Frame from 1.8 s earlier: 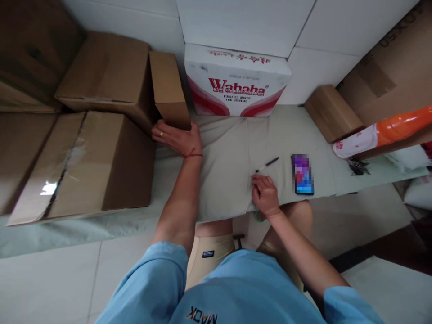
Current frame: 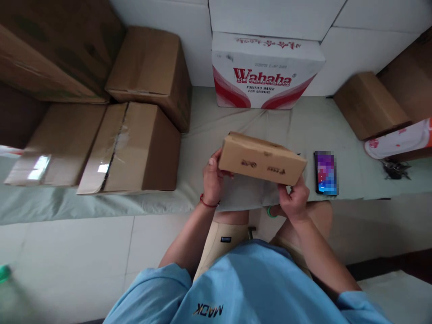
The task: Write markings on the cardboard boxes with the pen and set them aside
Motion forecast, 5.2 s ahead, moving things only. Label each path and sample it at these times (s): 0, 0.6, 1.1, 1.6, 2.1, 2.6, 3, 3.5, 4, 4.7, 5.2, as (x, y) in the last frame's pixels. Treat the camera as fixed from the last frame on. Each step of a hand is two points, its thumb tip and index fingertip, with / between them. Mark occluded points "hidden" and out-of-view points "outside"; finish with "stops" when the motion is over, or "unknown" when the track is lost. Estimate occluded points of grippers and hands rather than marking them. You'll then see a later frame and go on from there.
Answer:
flat brown cardboard box with a hole: (262, 159) (273, 152) (285, 188) (260, 198) (254, 193) (252, 197) (284, 262) (264, 204) (254, 193) stops
black and clear pen: (295, 159) (295, 159) (295, 159) (295, 159) (295, 159) (295, 159) (292, 161) (359, 174) (347, 191) (273, 175) (271, 176)
left hand: (210, 157)/(227, 154) (221, 163)/(229, 165) (255, 220)/(266, 202) (242, 215)/(230, 175) (225, 184)/(232, 183) (232, 191)/(222, 172) (245, 294)/(258, 264) (240, 206)/(227, 183) (230, 188)/(216, 174) (264, 200)/(269, 187) (264, 200)/(267, 186)
right hand: (280, 183)/(283, 170) (297, 174)/(297, 173) (327, 192)/(307, 186) (295, 225)/(299, 190) (291, 181)/(285, 176) (294, 161)/(289, 149) (295, 164)/(295, 160) (331, 157)/(331, 159) (298, 170)/(301, 170) (272, 169)/(268, 173) (272, 171)/(269, 174)

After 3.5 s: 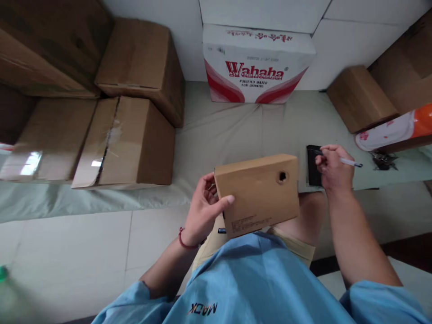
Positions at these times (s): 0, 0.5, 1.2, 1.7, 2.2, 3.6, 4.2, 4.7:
flat brown cardboard box with a hole: (258, 195) (248, 186) stops
black and clear pen: (337, 158) (318, 169) (260, 162) (260, 164) (264, 165) (293, 167) (283, 163) (283, 163)
left hand: (233, 196)/(221, 176) (224, 180)/(211, 167) (258, 192)/(263, 179) (258, 191)/(261, 178) (259, 192)/(261, 178) (258, 191)/(261, 180) (253, 188)/(256, 184) (253, 188)/(255, 185)
right hand: (322, 149)/(321, 151) (290, 162)/(293, 162) (265, 162)/(262, 166) (265, 164)/(263, 167) (266, 165)/(263, 169) (290, 159)/(286, 155) (305, 171)/(327, 170) (309, 175)/(327, 172)

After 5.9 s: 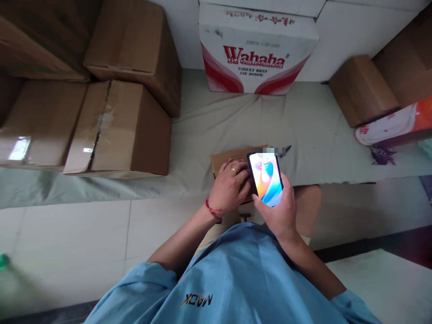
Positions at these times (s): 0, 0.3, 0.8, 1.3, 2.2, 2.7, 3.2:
flat brown cardboard box with a hole: (243, 175) (243, 175) (243, 175) (246, 175) (291, 155) (358, 90) (358, 81)
black smartphone: (266, 178) (274, 175) (327, 162) (339, 161) stops
left hand: (248, 179)/(251, 176) (249, 179)/(252, 176) (249, 179)/(253, 176) (240, 176)/(245, 176) (211, 169)/(216, 164) (227, 171)/(229, 173) (227, 171)/(229, 173)
right hand: (255, 194)/(280, 173) (262, 189)/(288, 170) (313, 168)/(335, 165) (294, 162)/(289, 163) (312, 166)/(318, 153) (360, 101)/(377, 93) (313, 117)/(309, 113)

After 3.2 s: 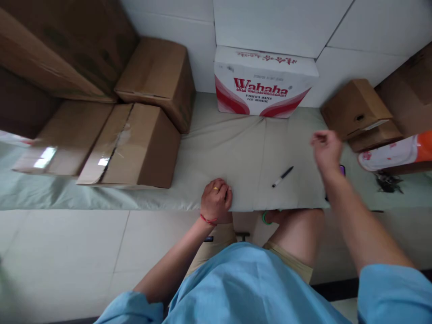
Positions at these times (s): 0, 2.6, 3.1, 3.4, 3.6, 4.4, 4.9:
taped brown cardboard box: (133, 146) (273, 192) (269, 179) (275, 172) (272, 174) (272, 175) (249, 168)
left hand: (228, 188)/(230, 190) (220, 178)/(225, 184) (224, 176)/(222, 190) (228, 174)/(227, 169) (226, 166)/(224, 174) (246, 189)/(239, 164) (207, 155)/(204, 150)
right hand: (314, 141)/(310, 137) (318, 215)/(304, 215) (301, 195)/(295, 196) (310, 195)/(304, 198) (318, 192)/(310, 185) (332, 191)/(296, 187) (275, 225)/(262, 185)

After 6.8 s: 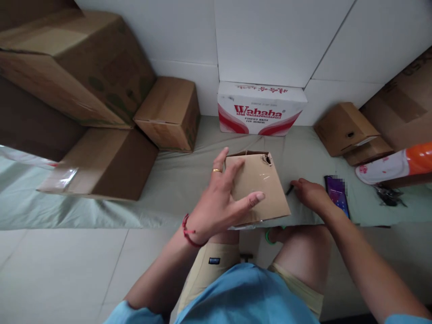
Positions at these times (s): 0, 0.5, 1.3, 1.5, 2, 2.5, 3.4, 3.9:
black and clear pen: (289, 191) (354, 171) (283, 128) (263, 116) (241, 115) (229, 124) (227, 129) (282, 147)
left hand: (262, 195)/(246, 162) (251, 186)/(230, 149) (290, 227)/(272, 180) (289, 225)/(278, 184) stops
right hand: (299, 189)/(291, 186) (325, 177)/(328, 178) (266, 151)/(268, 157) (267, 152)/(268, 161) (270, 153)/(268, 160) (269, 153)/(268, 159) (274, 154)/(272, 162) (302, 154)/(303, 160)

